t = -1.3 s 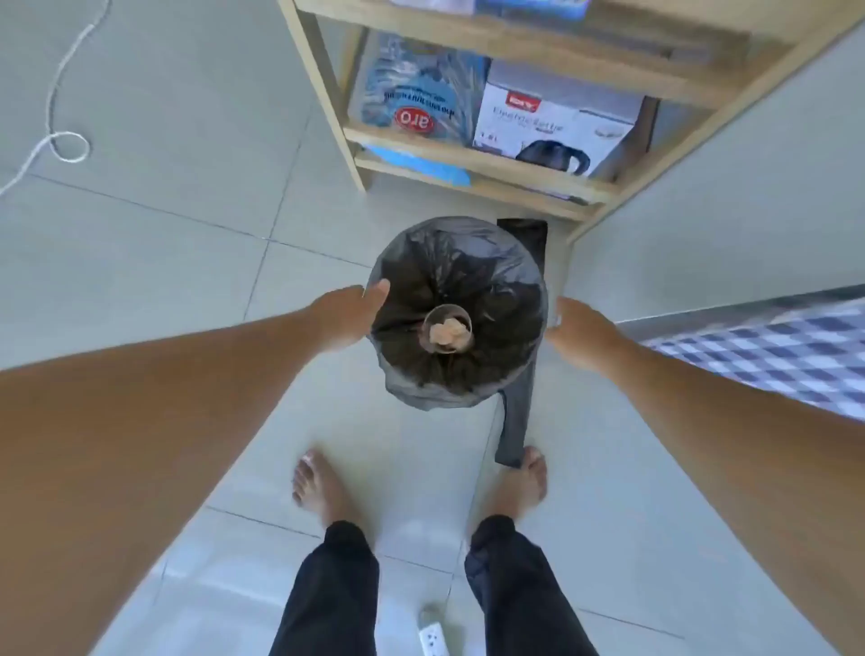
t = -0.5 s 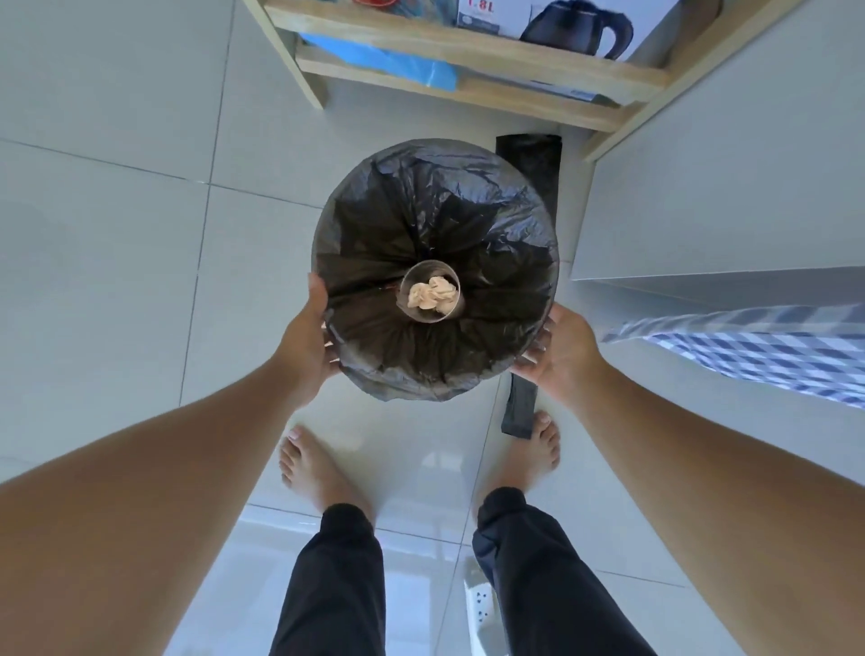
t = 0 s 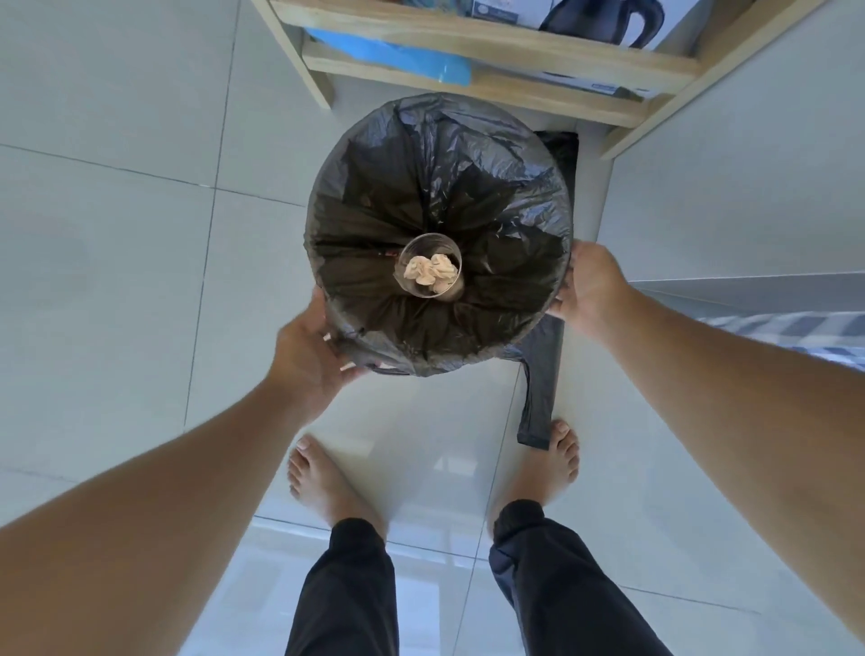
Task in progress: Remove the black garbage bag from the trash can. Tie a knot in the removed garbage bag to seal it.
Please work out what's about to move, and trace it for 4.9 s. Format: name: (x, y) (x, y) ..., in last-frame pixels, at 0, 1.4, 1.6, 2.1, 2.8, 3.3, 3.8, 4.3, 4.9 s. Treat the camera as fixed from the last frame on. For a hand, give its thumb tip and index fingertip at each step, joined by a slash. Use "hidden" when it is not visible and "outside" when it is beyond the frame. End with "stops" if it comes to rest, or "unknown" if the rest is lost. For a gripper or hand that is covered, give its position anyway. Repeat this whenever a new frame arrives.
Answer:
black garbage bag with trash: (438, 237) (379, 278) (381, 277) (364, 265) (396, 264) (421, 266) (395, 236) (400, 236) (418, 210)
left hand: (329, 292)/(364, 307) (270, 300)/(262, 293) (280, 300)/(268, 291) (281, 281)/(305, 271) (279, 262)/(292, 259) (315, 245)/(330, 280) (209, 191)/(199, 200) (162, 228)/(159, 242) (207, 101)/(220, 88)
right hand: (568, 244)/(534, 248) (495, 313)/(484, 313) (481, 307)/(461, 307) (469, 298)/(453, 294) (513, 256)/(509, 259) (515, 233)/(511, 235) (630, 122)/(617, 121) (716, 119)/(715, 122) outside

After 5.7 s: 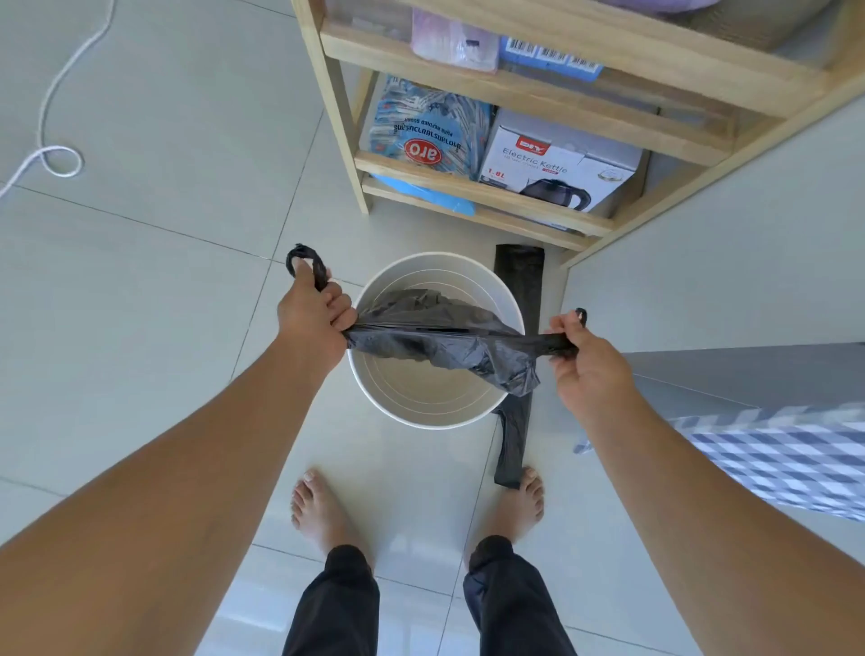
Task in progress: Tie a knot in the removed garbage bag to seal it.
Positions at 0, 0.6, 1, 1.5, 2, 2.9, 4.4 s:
black garbage bag with trash: (443, 338) (446, 350) (445, 361) (447, 381) (443, 386) (453, 374) (447, 369)
left hand: (302, 259)/(332, 279) (353, 279)/(385, 291) (403, 332)/(407, 324) (440, 327)/(432, 346) (421, 323)/(423, 333) (447, 347)/(437, 356) (445, 337)/(462, 327)
right hand: (562, 315)/(559, 319) (532, 302)/(514, 296) (466, 332)/(465, 318) (460, 351)/(455, 335) (446, 350)/(451, 340) (474, 359)/(449, 351) (486, 324)/(477, 307)

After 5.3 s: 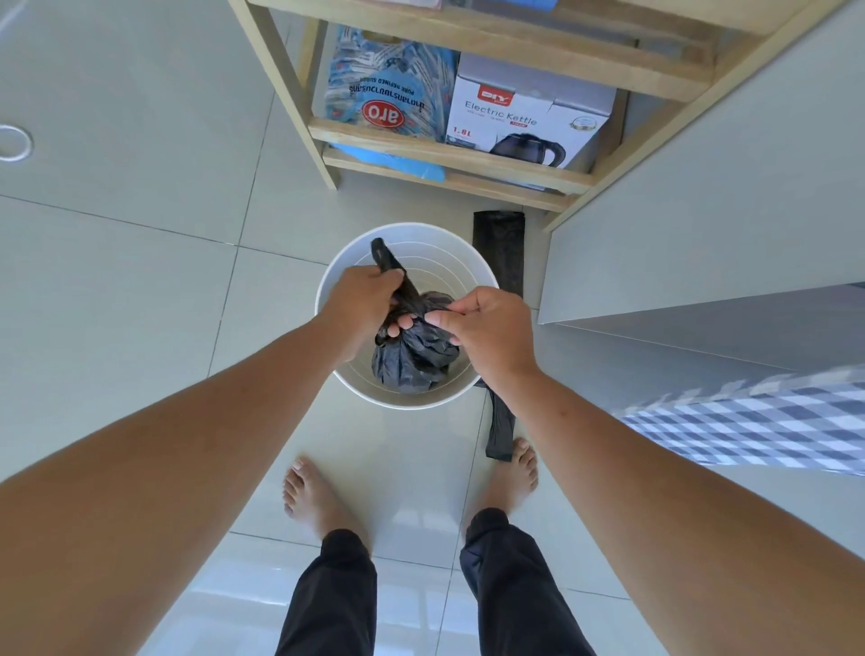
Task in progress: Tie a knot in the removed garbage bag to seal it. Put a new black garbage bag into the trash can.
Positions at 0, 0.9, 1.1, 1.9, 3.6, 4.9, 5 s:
black garbage bag with trash: (415, 348) (414, 354) (424, 360) (421, 353) (662, 347) (607, 383) (607, 383)
new black garbage bag: (501, 271) (501, 271) (501, 271) (501, 271) (501, 271) (503, 320) (503, 321)
left hand: (400, 273)/(408, 297) (392, 323)/(414, 323) (390, 324)/(414, 319) (393, 336)/(393, 336) (665, 318)/(670, 294) unknown
right hand: (427, 312)/(447, 315) (454, 333)/(438, 334) (438, 324)/(432, 282) (447, 332)/(447, 319) (716, 333)/(723, 343) (623, 417)/(624, 415) (572, 426)/(570, 420)

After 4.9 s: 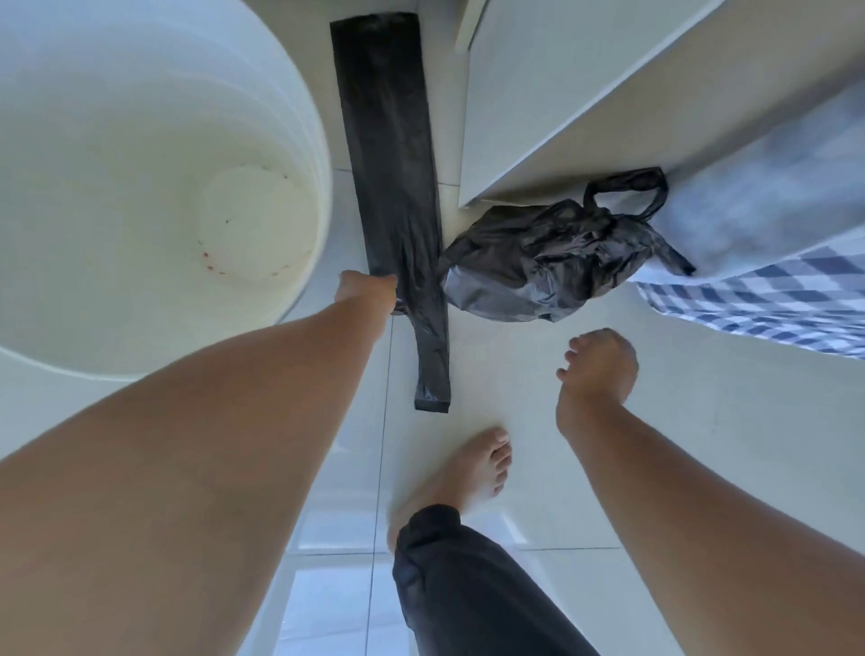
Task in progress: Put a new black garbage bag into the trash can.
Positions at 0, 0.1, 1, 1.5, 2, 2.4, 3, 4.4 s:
right hand: (587, 336)/(588, 332) (512, 358)/(511, 348) unknown

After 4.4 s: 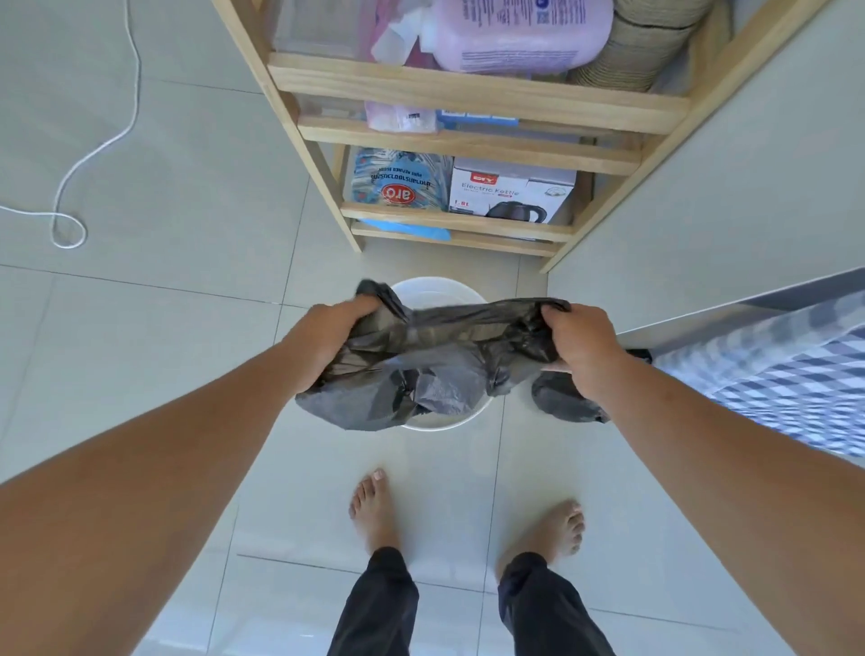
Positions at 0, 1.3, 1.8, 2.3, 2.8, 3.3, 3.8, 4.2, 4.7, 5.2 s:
new black garbage bag: (430, 363) (440, 330) (431, 330) (422, 331) (430, 339) (423, 364) (448, 330) (444, 329) (443, 323) (458, 338)
right hand: (545, 308)/(539, 318) (505, 287)/(518, 321) (500, 288)/(507, 317) (489, 281)/(500, 303) (503, 331)/(504, 341) (551, 401)/(568, 410) (521, 344)/(525, 356) (520, 379)/(510, 382) (505, 334)/(518, 339) (520, 406)/(511, 394)

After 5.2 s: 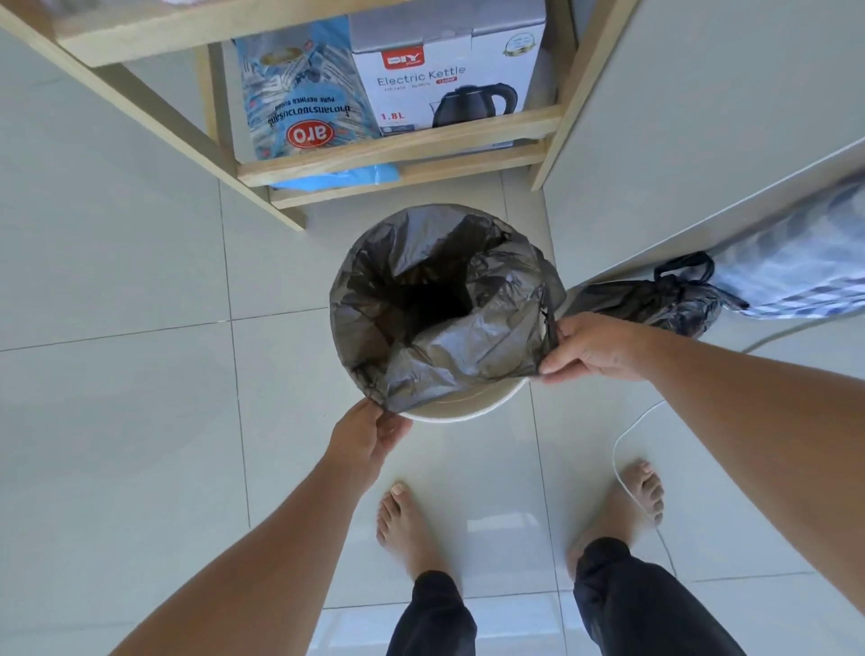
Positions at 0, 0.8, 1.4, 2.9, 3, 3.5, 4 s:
black garbage bag with trash: (649, 306) (649, 306) (649, 306) (649, 306) (649, 306) (649, 306) (693, 336)
new black garbage bag: (439, 308) (439, 307) (443, 297) (443, 297) (441, 280) (460, 256) (466, 248)
white round trash can: (439, 314) (439, 314) (439, 314) (439, 314) (439, 278) (460, 255) (465, 252)
left hand: (392, 401)/(399, 394) (375, 394)/(386, 403) (296, 315)/(305, 334) (350, 314)/(323, 313) (342, 316)/(341, 320) (373, 262)/(350, 266) (585, 288)/(581, 299)
right hand: (546, 380)/(529, 365) (547, 348)/(541, 346) (575, 243)/(580, 244) (540, 271)/(549, 279) (509, 241)/(521, 262) (548, 243)/(561, 268) (682, 308)/(669, 280)

